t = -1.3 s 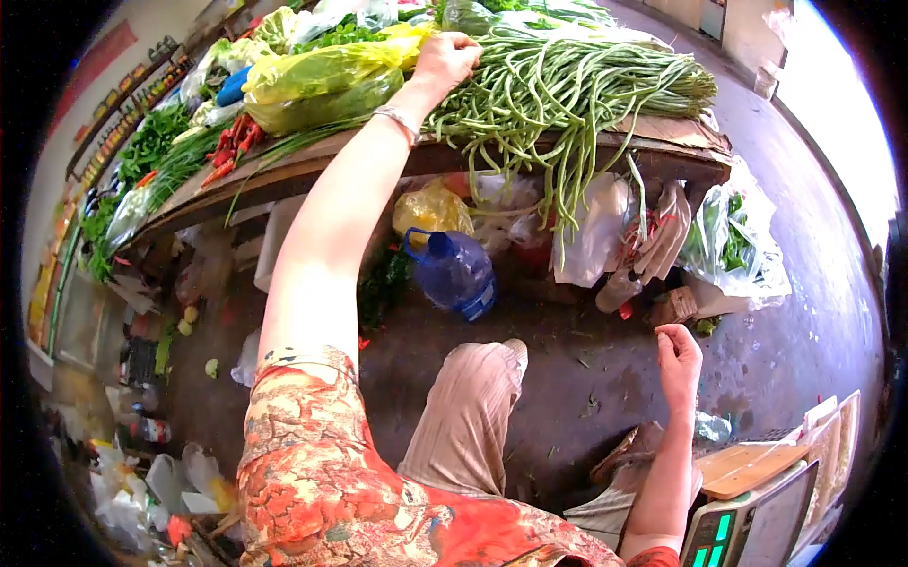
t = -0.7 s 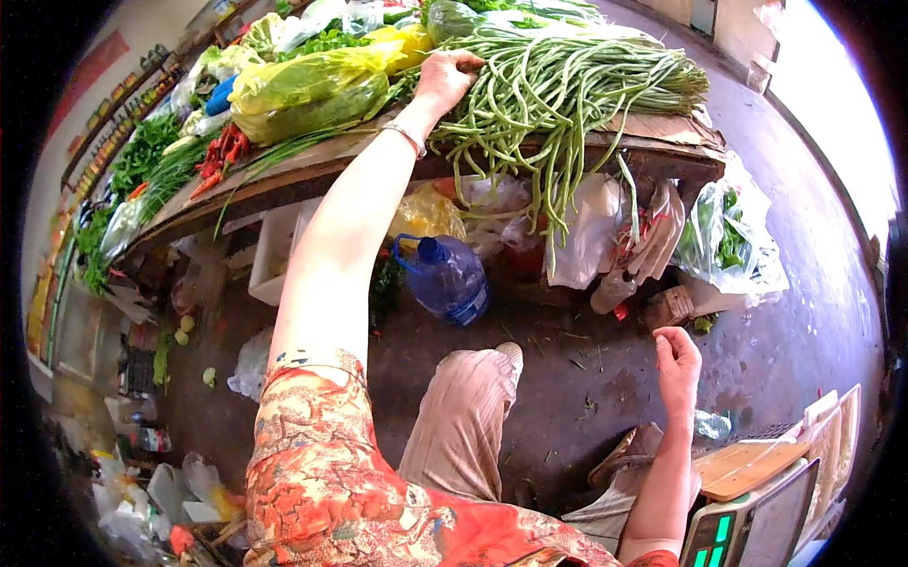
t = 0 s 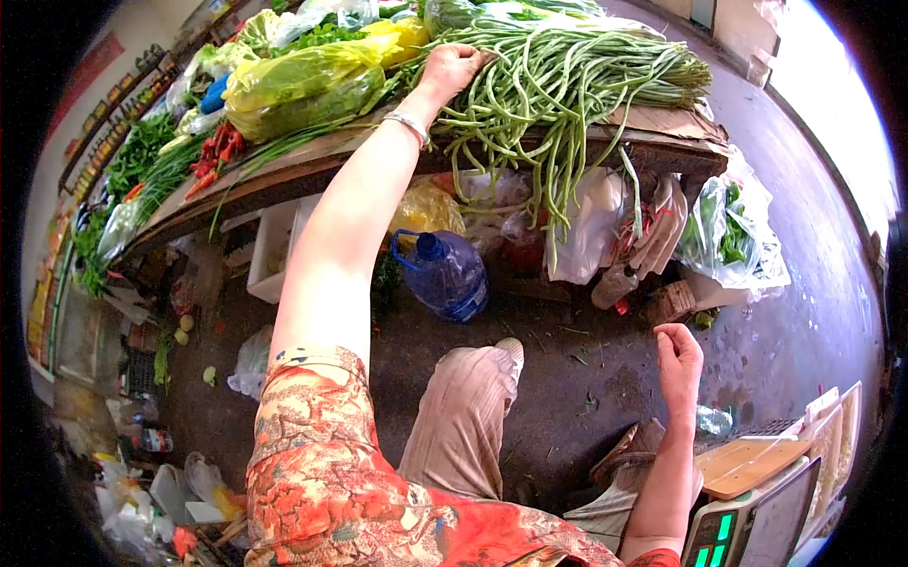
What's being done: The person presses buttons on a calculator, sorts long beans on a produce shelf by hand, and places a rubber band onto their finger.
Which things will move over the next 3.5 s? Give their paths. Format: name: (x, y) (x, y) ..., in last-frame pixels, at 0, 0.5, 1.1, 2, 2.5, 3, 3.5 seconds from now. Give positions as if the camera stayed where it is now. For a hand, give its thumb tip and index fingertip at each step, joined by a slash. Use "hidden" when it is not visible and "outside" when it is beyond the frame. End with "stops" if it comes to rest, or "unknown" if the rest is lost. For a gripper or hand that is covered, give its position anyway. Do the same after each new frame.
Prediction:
bunch of long green beans: (550, 79) (551, 80) (553, 82) (563, 82) (573, 80) (565, 80) (596, 92)
left hand: (490, 54)/(487, 63) (482, 54)/(486, 59) (480, 67)/(478, 66) (575, 203)/(590, 198) (476, 78)/(475, 54) (456, 66)/(452, 47) (544, 146)/(558, 98)

